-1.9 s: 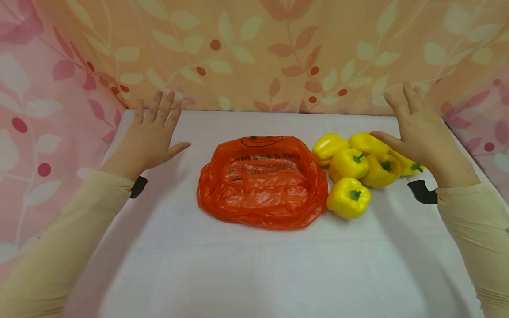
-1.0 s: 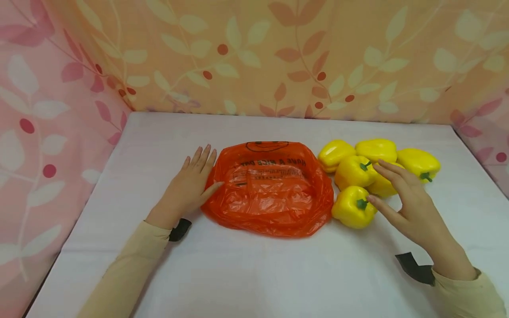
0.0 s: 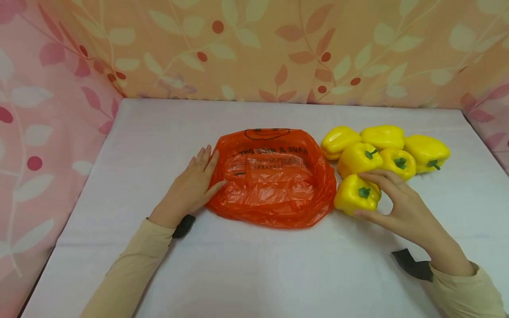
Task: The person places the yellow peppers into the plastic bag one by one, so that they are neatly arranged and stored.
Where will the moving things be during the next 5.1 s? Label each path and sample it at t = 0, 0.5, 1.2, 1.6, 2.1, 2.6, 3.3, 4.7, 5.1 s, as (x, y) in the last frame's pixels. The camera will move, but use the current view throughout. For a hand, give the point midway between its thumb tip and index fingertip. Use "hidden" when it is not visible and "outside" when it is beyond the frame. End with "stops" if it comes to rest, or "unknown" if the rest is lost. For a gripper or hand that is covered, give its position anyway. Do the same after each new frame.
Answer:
yellow bell pepper: (356, 195) (357, 195) (357, 197) (355, 195) (346, 186) (326, 176) (285, 161) (237, 150) (234, 152)
right hand: (358, 198) (359, 197) (361, 200) (357, 198) (351, 187) (328, 177) (285, 161) (235, 146) (231, 149)

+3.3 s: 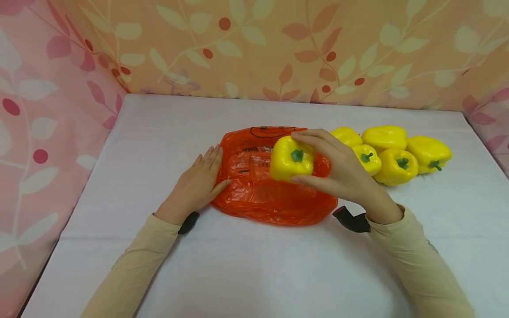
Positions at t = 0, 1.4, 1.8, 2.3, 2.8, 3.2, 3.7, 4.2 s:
yellow bell pepper: (292, 159) (243, 148) stops
right hand: (292, 159) (240, 144) (236, 147) (240, 145) (241, 145) (244, 143) (260, 138) (293, 135)

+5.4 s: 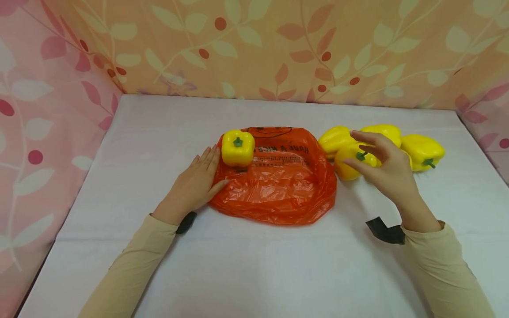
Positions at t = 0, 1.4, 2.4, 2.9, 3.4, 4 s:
right hand: (349, 148) (360, 153) (355, 156) (361, 153) (365, 152) (365, 151)

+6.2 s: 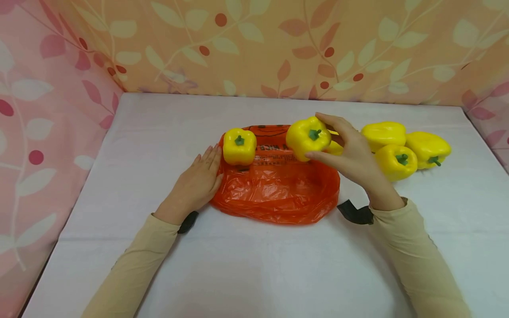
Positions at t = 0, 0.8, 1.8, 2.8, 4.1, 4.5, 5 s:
yellow bell pepper: (308, 139) (276, 144) stops
right hand: (311, 134) (277, 140) (278, 145) (279, 144) (298, 138) (326, 137) (364, 144)

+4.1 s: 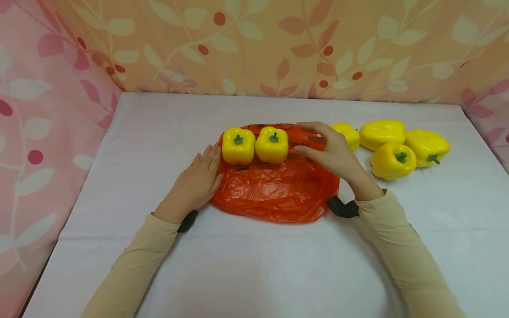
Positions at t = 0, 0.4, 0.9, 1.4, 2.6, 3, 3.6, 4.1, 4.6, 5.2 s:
right hand: (297, 136) (325, 136) (363, 143) (391, 146) (413, 153) (409, 155) (402, 155) stops

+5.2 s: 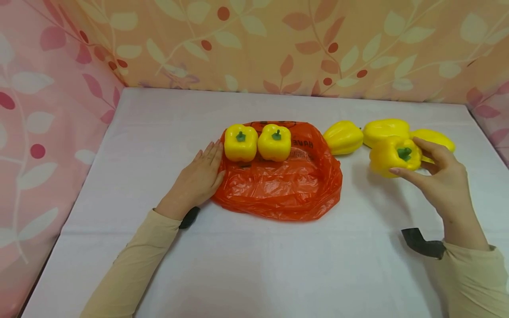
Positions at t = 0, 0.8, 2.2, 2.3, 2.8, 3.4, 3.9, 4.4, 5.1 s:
yellow bell pepper: (395, 156) (375, 151) (296, 163) (291, 165) (268, 171) (248, 178) (244, 180) stops
right hand: (406, 151) (385, 148) (299, 162) (294, 164) (270, 171) (247, 178) stops

